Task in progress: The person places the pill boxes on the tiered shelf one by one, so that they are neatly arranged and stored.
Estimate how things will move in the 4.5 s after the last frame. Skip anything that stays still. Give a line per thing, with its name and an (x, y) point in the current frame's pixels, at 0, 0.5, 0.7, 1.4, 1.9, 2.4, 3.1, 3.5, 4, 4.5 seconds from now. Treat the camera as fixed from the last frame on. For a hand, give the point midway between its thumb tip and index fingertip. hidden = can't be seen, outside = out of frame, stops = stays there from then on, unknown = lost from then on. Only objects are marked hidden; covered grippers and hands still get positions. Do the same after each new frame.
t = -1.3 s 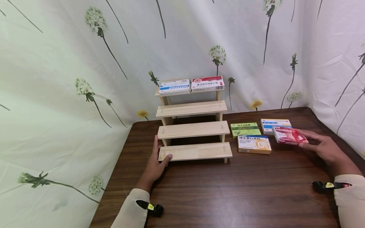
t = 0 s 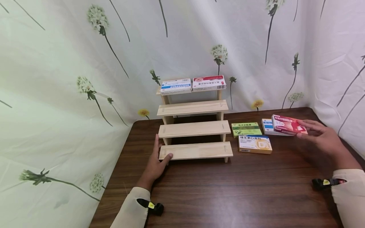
red pill box: (289, 125) (287, 119) (285, 118) (273, 111) (265, 103) (249, 104) (226, 106) (208, 108) (196, 107) (184, 109)
right hand: (289, 126) (286, 121) (285, 119) (273, 112) (265, 103) (248, 103) (227, 106) (210, 109) (197, 108) (184, 109)

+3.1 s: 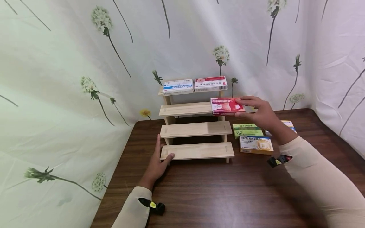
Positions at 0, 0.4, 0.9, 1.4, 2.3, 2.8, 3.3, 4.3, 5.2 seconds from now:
red pill box: (228, 106) (210, 108) (198, 108) (186, 109) (175, 108) stops
right hand: (228, 107) (211, 109) (198, 108) (186, 109) (174, 108) (174, 108) (174, 108) (179, 108) (199, 111)

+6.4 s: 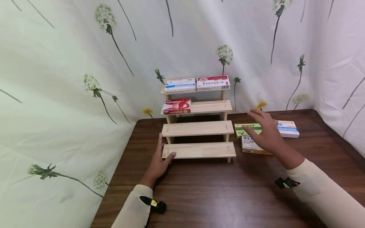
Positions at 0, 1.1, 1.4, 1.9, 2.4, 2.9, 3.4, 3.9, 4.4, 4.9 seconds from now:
white and orange pill box: (254, 146) (254, 146) (254, 146) (259, 143) (260, 143) (260, 143) stops
right hand: (237, 120) (252, 136) (252, 140) (254, 143) (255, 146) (256, 146) stops

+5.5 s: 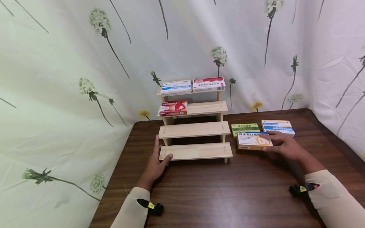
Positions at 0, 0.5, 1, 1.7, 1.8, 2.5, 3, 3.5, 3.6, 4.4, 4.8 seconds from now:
white and orange pill box: (255, 141) (252, 133) (250, 119) (245, 108) (243, 108) (225, 105) (217, 105) (214, 104) (213, 104) (210, 105) (210, 105)
right hand: (253, 142) (251, 134) (250, 120) (244, 109) (242, 108) (225, 105) (216, 104) (212, 103) stops

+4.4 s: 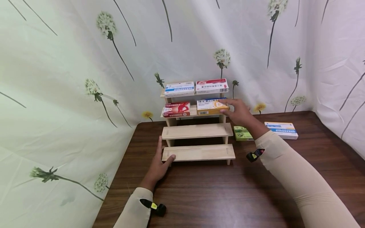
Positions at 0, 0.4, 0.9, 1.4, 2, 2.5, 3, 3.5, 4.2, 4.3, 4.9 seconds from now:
right hand: (212, 106) (213, 106) (215, 106) (224, 110) (236, 113) (246, 116) (257, 117) (268, 119) (276, 125) (277, 126) (277, 128)

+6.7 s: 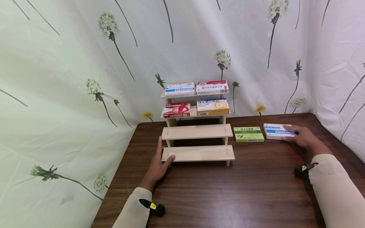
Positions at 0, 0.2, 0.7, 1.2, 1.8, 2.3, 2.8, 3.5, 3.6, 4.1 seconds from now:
white and blue pill box: (280, 132) (280, 131) (281, 131) (281, 127) (278, 124) (275, 122) (268, 124) (259, 126) (258, 126) (248, 129)
right hand: (276, 131) (276, 131) (278, 129) (279, 126) (275, 123) (272, 122) (264, 123) (256, 126) (255, 126) (246, 129)

